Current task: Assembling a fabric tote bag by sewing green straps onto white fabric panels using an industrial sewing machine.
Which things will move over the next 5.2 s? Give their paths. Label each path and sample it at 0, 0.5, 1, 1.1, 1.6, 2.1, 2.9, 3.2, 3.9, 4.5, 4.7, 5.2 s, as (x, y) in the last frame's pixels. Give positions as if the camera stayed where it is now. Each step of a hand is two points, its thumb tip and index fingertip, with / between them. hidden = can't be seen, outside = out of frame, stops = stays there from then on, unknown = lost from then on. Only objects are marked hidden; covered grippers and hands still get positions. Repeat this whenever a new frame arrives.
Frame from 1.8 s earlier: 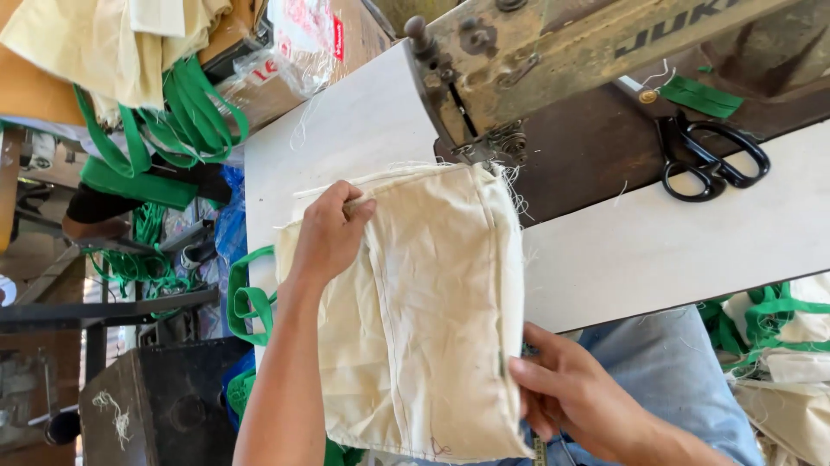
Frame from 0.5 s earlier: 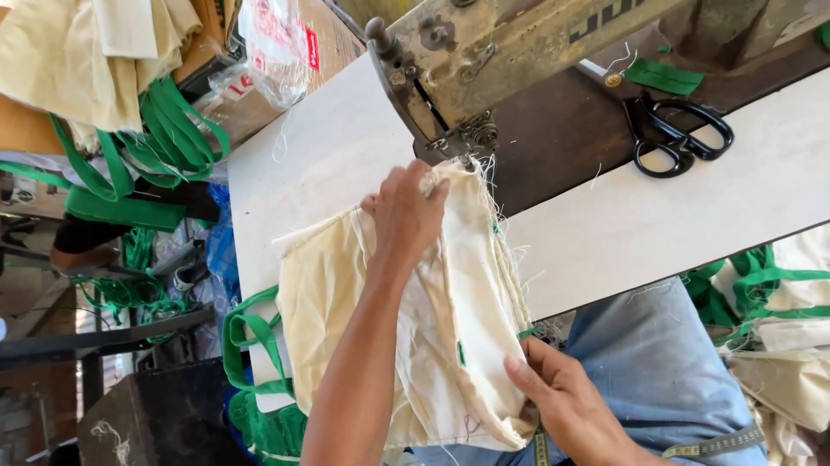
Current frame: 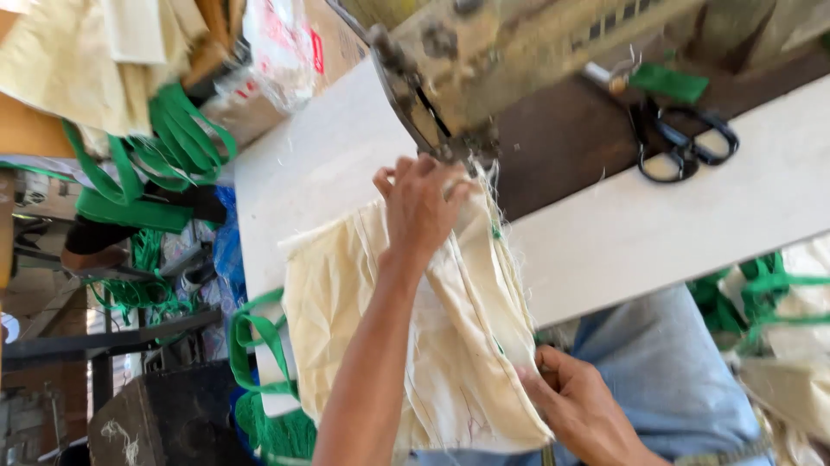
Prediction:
cream fabric tote bag with green straps: (405, 317) (403, 304) (409, 318) (416, 328) (420, 319) (418, 316) (424, 316) (420, 313) (409, 304) (402, 284) (402, 292) (410, 294)
left hand: (468, 185)/(465, 173) (462, 175)/(461, 170) (466, 176)/(466, 180) (468, 181)/(463, 186) (467, 178)/(464, 173) (463, 174)/(464, 173) (464, 176)/(469, 175) (464, 176)/(468, 176) (466, 180)/(469, 180) (461, 169)/(457, 171) (441, 168)/(443, 154) (486, 257)/(484, 214)
right hand: (514, 364)/(540, 395) (524, 348)/(561, 367) (519, 363)/(525, 387) (544, 383)/(553, 390) (555, 357)/(574, 388) (551, 354)/(560, 360) (499, 254)/(486, 224) (513, 246)/(510, 235) (504, 244)/(511, 234) (505, 240)/(501, 218) (501, 231)/(494, 208) (522, 279)/(518, 267)

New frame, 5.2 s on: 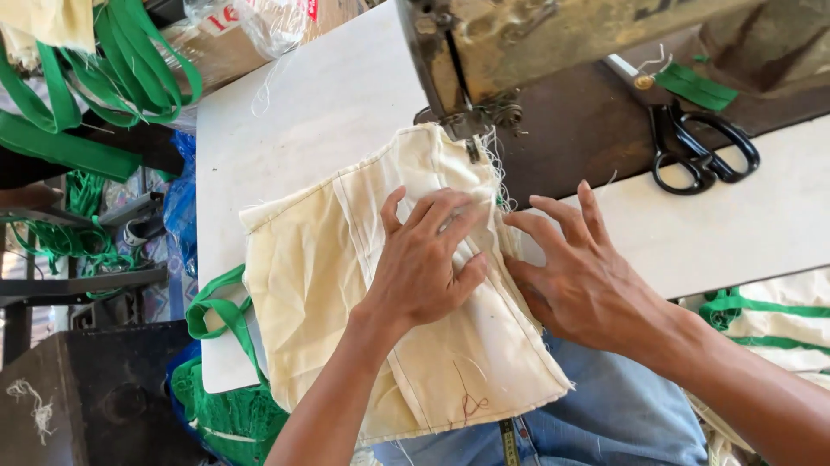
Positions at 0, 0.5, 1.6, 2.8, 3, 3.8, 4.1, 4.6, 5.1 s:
cream fabric tote bag with green straps: (389, 287) (391, 288) (380, 268) (386, 268) (386, 261) (401, 279) (401, 278) (383, 275) (378, 278)
left hand: (481, 256)/(484, 208) (467, 271)/(487, 262) (476, 221)/(480, 178) (466, 347)/(467, 356) (540, 391)/(481, 354) (510, 382)/(528, 395) (524, 383)/(538, 390) (545, 406)/(524, 335) (491, 273)/(504, 227)
right hand: (515, 285)/(512, 271) (515, 289)/(519, 279) (525, 262)/(509, 246) (533, 366)/(550, 333) (558, 355)/(569, 338) (542, 359)/(554, 339) (555, 367)/(540, 329) (559, 370)/(533, 361) (550, 375)/(531, 365)

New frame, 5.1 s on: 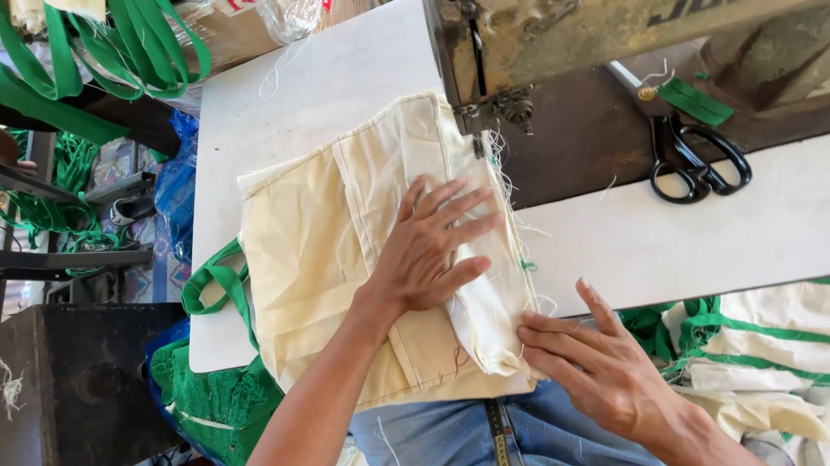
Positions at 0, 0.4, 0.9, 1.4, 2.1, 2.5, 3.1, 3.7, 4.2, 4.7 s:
cream fabric tote bag with green straps: (379, 259) (370, 249) (372, 221) (376, 226) (383, 233) (376, 217) (376, 216) (377, 210) (373, 214) (369, 216)
left hand: (490, 260)/(504, 218) (481, 254)/(498, 209) (457, 200)/(460, 168) (182, 345)/(215, 327) (144, 253)/(115, 241) (373, 209)/(359, 170) (471, 254)/(490, 208) (337, 217)/(341, 194) (243, 312)/(263, 320) (257, 337)/(252, 328)
right hand: (541, 363)/(523, 352) (536, 363)/(517, 343) (542, 273)/(516, 282) unknown

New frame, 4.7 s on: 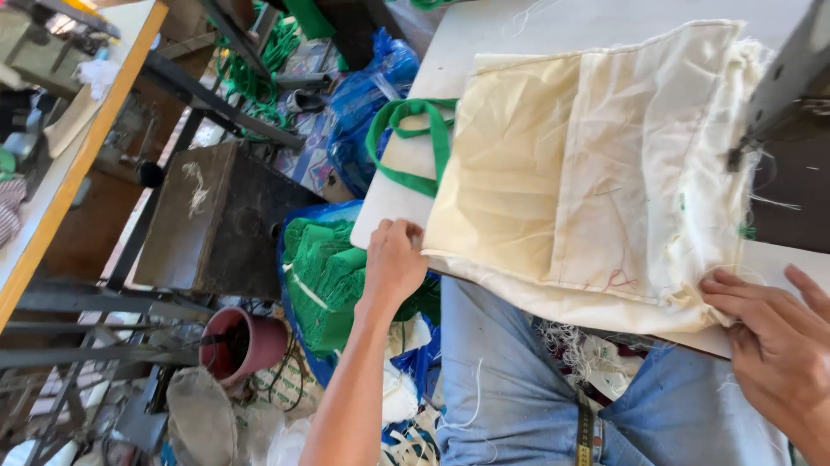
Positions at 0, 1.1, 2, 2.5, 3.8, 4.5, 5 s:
cream fabric tote bag with green straps: (584, 181) (598, 180) (593, 150) (601, 128) (611, 101) (609, 107) (613, 110)
left hand: (422, 241)/(417, 231) (433, 236)/(436, 211) (710, 233)/(724, 203) (698, 214)/(720, 175) (704, 187)/(682, 197) (713, 173)/(696, 176) (717, 205)/(723, 174)
right hand: (740, 313)/(705, 301) (719, 315)/(703, 303) (763, 279)/(713, 266) (749, 247)/(712, 238) (718, 230)/(744, 212) (730, 210)/(740, 217) (723, 217)/(740, 218)

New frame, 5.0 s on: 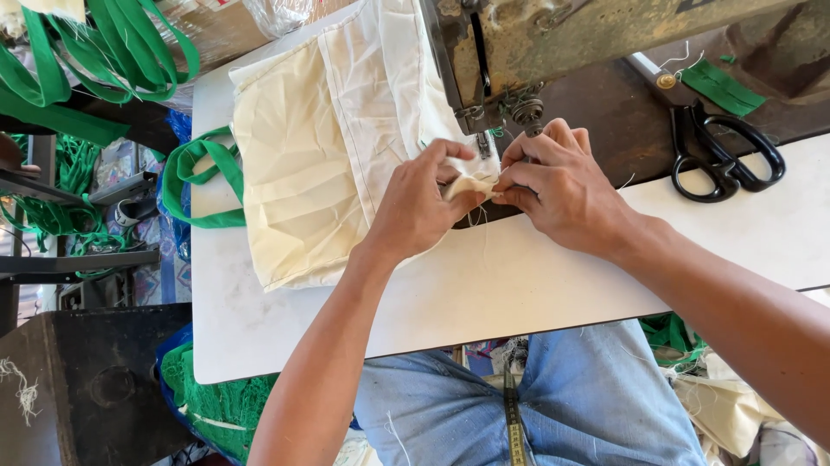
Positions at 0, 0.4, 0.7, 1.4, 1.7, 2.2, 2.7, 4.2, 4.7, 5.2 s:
cream fabric tote bag with green straps: (350, 149) (355, 141) (352, 137) (358, 132) (358, 135) (354, 132) (347, 138) (346, 99) (340, 90) (343, 86)
left hand: (478, 195)/(470, 164) (487, 217)/(486, 206) (486, 213)/(484, 207) (496, 228)/(498, 217) (495, 229)/(496, 217) (501, 219)/(495, 208) (493, 258)/(487, 193) (485, 214)/(480, 167) (486, 200)/(477, 155) (488, 192)/(476, 153)
right hand: (493, 199)/(506, 193) (502, 213)/(510, 208) (515, 234)/(509, 210) (518, 257)/(500, 198) (519, 256)/(507, 202) (518, 258)/(512, 205) (513, 253)/(514, 209) (511, 224)/(498, 158) (514, 202)/(515, 144) (516, 201)/(522, 147)

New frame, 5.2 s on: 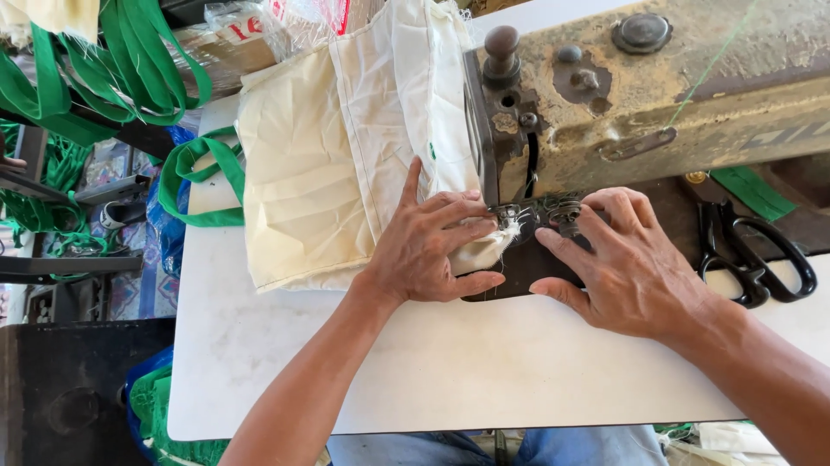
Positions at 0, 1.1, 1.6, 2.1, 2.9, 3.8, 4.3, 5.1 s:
cream fabric tote bag with green straps: (363, 153) (346, 256) (436, 407) (439, 423) (410, 394) (409, 390) (399, 394) (394, 386)
left hand: (506, 278)/(495, 233) (402, 324)/(324, 269) (495, 296)/(477, 250) (496, 256)/(444, 269) (463, 241)/(444, 232) (455, 282)/(470, 238) (478, 237)/(479, 237) (472, 229)/(483, 236)
right hand: (534, 289)/(543, 232) outside/(589, 461) (594, 444)/(585, 450) (623, 416)/(581, 425) outside outside outside outside

